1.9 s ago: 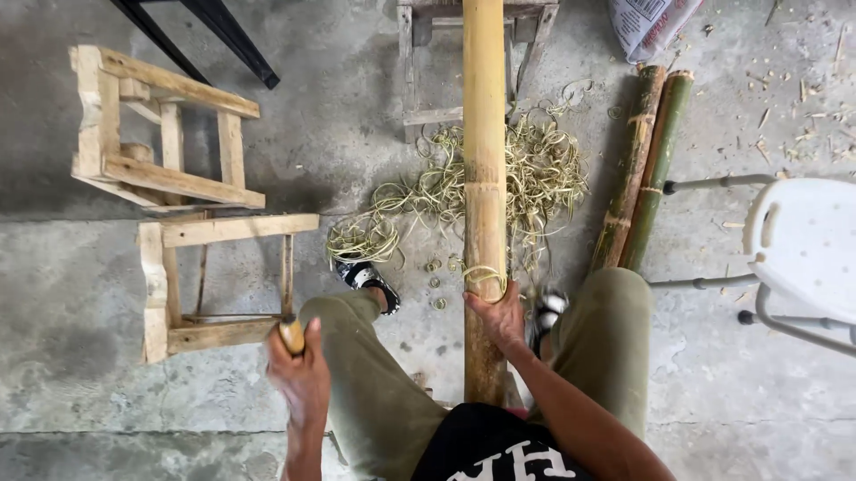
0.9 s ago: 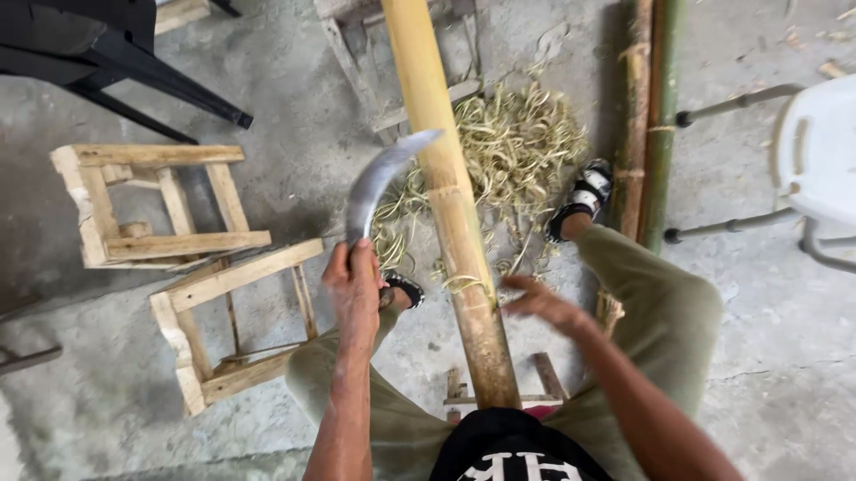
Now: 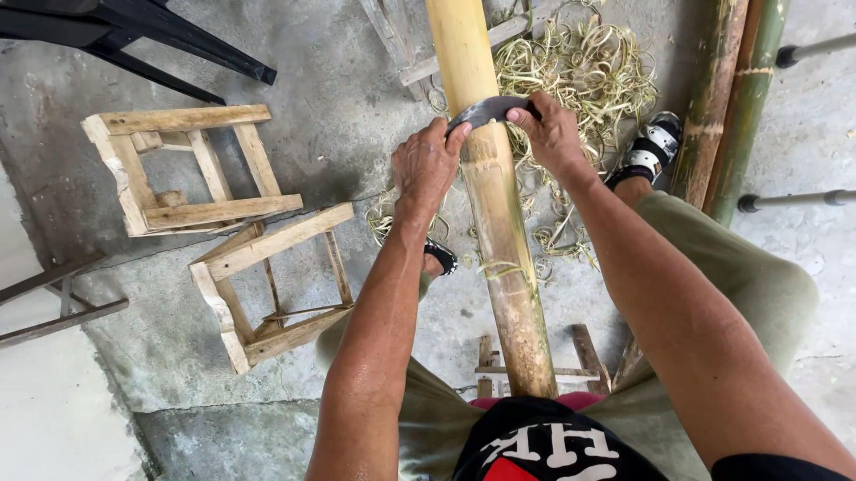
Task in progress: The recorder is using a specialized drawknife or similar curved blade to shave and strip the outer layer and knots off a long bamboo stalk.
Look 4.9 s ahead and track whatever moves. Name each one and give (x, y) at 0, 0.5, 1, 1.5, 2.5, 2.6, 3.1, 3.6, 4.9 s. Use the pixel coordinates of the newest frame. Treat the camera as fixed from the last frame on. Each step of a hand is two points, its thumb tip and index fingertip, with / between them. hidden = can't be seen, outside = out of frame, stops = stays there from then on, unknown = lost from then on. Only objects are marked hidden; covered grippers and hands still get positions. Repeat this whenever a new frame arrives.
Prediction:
curved sickle knife with wooden handle: (484, 110) (493, 156) (507, 268) (501, 222) (527, 295) (529, 329) (484, 167) (485, 137) (470, 97)
left hand: (469, 126)/(445, 140) (478, 177)/(457, 195) (495, 285)/(480, 299) (486, 239)/(465, 256) (512, 314)/(493, 324) (517, 349)/(497, 354) (465, 183)/(451, 203) (470, 151)/(448, 158) (458, 110)/(436, 122)
right hand: (507, 118)/(523, 116) (518, 163)/(534, 168) (543, 263)/(554, 261) (529, 222)/(539, 219) (551, 299)/(562, 298) (556, 331)/(571, 331) (514, 168)/(530, 170) (505, 150)/(528, 145) (491, 107)/(514, 103)

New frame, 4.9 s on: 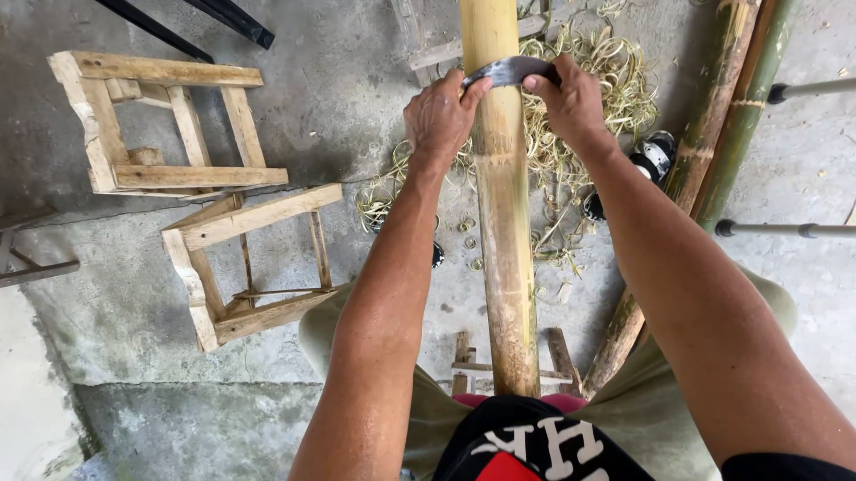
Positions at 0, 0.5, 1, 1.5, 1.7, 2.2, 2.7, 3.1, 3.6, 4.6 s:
curved sickle knife with wooden handle: (503, 71) (505, 162) (514, 312) (488, 140) (487, 83) (491, 172) (503, 279) (509, 317) (521, 281) (512, 354)
left hand: (491, 82)/(464, 94) (492, 176)/(467, 182) (502, 323)/(480, 328) (469, 152)/(452, 165) (468, 95)/(451, 106) (480, 185)/(459, 193) (491, 288)/(472, 297) (502, 335)/(478, 340) (506, 297)/(487, 302) (500, 367)/(481, 361)
right hand: (525, 83)/(545, 84) (524, 177)/(549, 179) (545, 317)/(558, 327) (520, 141)/(540, 148) (510, 90)/(534, 92) (518, 179)/(543, 184) (538, 276)/(553, 282) (548, 322)/(555, 322) (544, 282)/(563, 280) (539, 366)/(553, 362)

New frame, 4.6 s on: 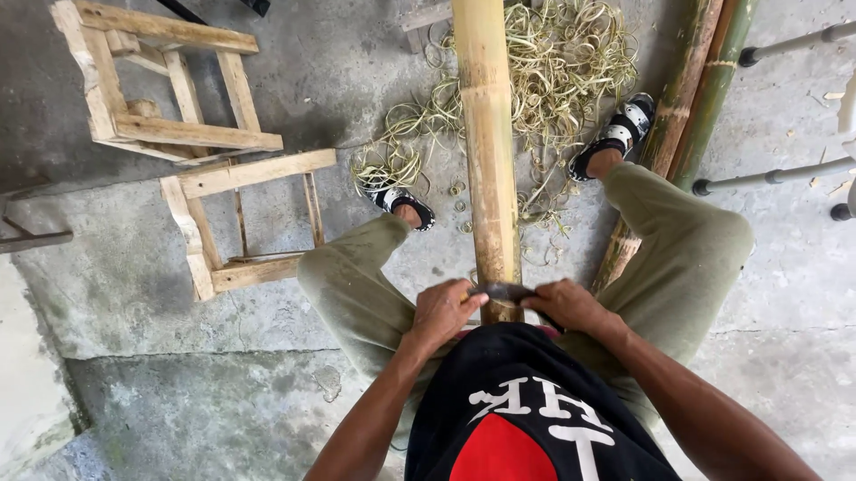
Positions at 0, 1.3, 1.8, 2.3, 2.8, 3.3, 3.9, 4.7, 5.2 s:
curved sickle knife with wooden handle: (498, 291) (474, 83) (484, 190) (476, 194) outside (470, 62) (482, 198) (473, 119) (467, 14)
left hand: (487, 299)/(469, 296) (461, 91)/(441, 106) (469, 195)/(449, 203) (458, 198)/(441, 208) outside (457, 69)/(438, 82) (465, 204)/(447, 205) (460, 123)/(441, 142) (451, 21)/(434, 32)
right hand: (523, 303)/(536, 301) (499, 91)/(529, 97) (513, 194)/(534, 205) (504, 206)/(522, 211) outside (495, 67)/(522, 68) (509, 206)/(532, 215) (503, 120)/(522, 128) (482, 19)/(515, 21)

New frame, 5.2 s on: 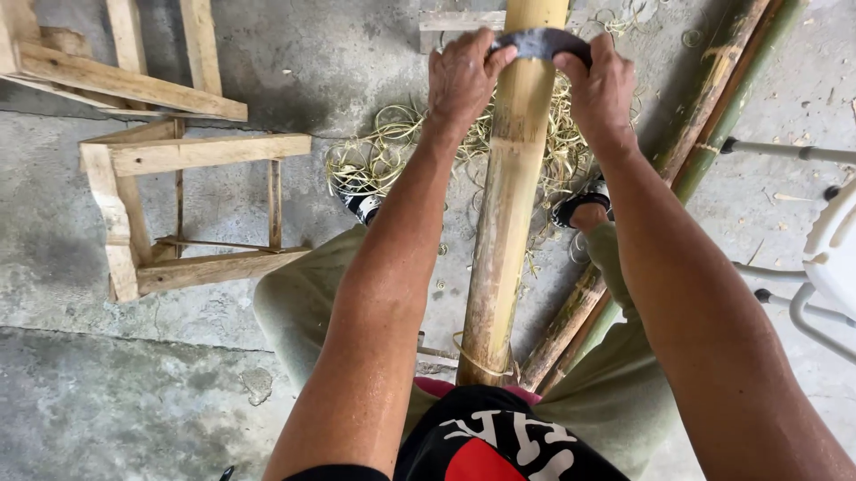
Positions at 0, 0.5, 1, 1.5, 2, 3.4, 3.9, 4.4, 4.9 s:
curved sickle knife with wooden handle: (534, 41) (520, 153) (504, 267) (495, 240) (527, 26) (473, 318) (521, 47) (510, 123) (493, 242)
left hand: (515, 44)/(489, 50) (504, 158)/(481, 161) (489, 273)/(471, 268) (478, 242)/(456, 248) (509, 37)/(485, 43) (461, 322)/(443, 315) (503, 52)/(477, 67) (492, 131)/(471, 130) (476, 249)/(459, 242)
right hand: (553, 53)/(583, 62) (542, 165)/(573, 171) (531, 283)/(550, 296) (524, 252)/(536, 256) (549, 37)/(577, 45) (493, 346)/(519, 353) (550, 52)/(573, 64) (535, 137)/(563, 149) (521, 258)/(543, 270)

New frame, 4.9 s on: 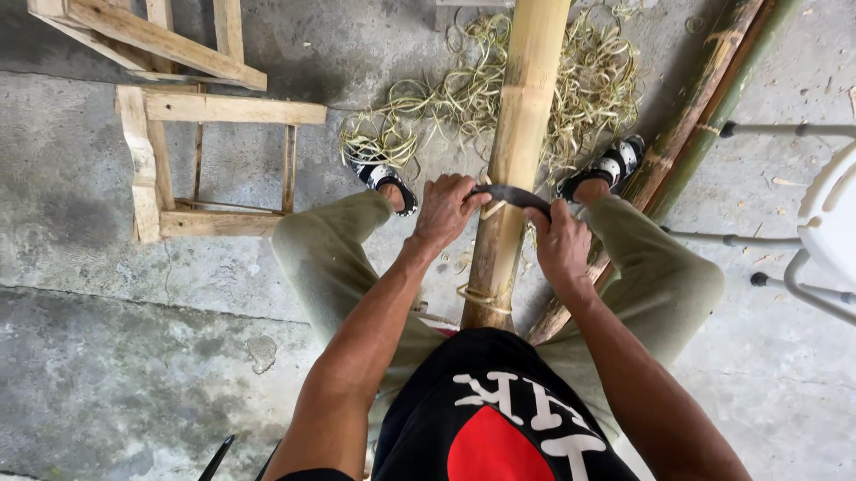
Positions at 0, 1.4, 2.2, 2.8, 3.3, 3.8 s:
curved sickle knife with wooden handle: (506, 194) (535, 91) (495, 301) (419, 214) (379, 210) (369, 190)
left hand: (489, 199)/(473, 195) (514, 96)/(496, 105) (475, 298)/(462, 295) (420, 253)/(399, 250) (383, 266)/(364, 262) (389, 256)/(367, 250)
right hand: (531, 208)/(551, 221) (565, 99)/(578, 111) (522, 310)/(530, 307) outside unknown

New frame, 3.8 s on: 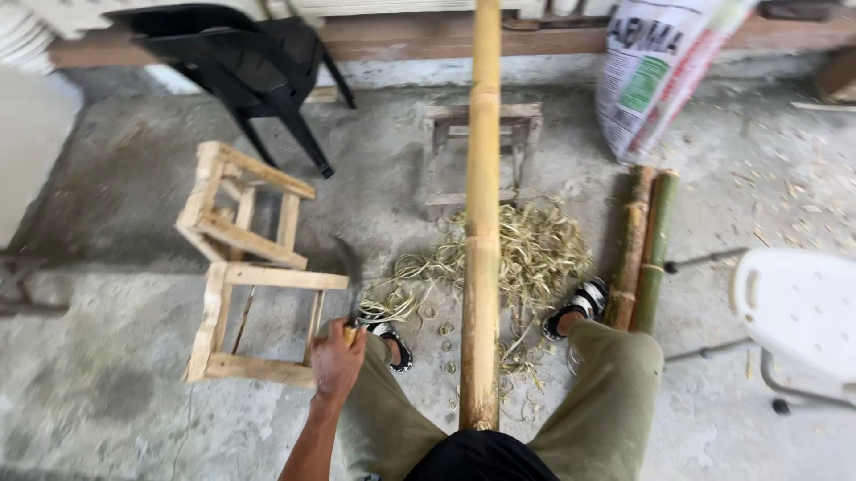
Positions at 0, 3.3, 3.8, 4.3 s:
curved sickle knife with wooden handle: (354, 281) (332, 285) (335, 279) (341, 278)
light blue cloth: hidden hidden (569, 384) outside
left hand: (366, 331)/(350, 327) (346, 328)/(331, 328) (346, 327)/(333, 327) (358, 318)/(343, 314)

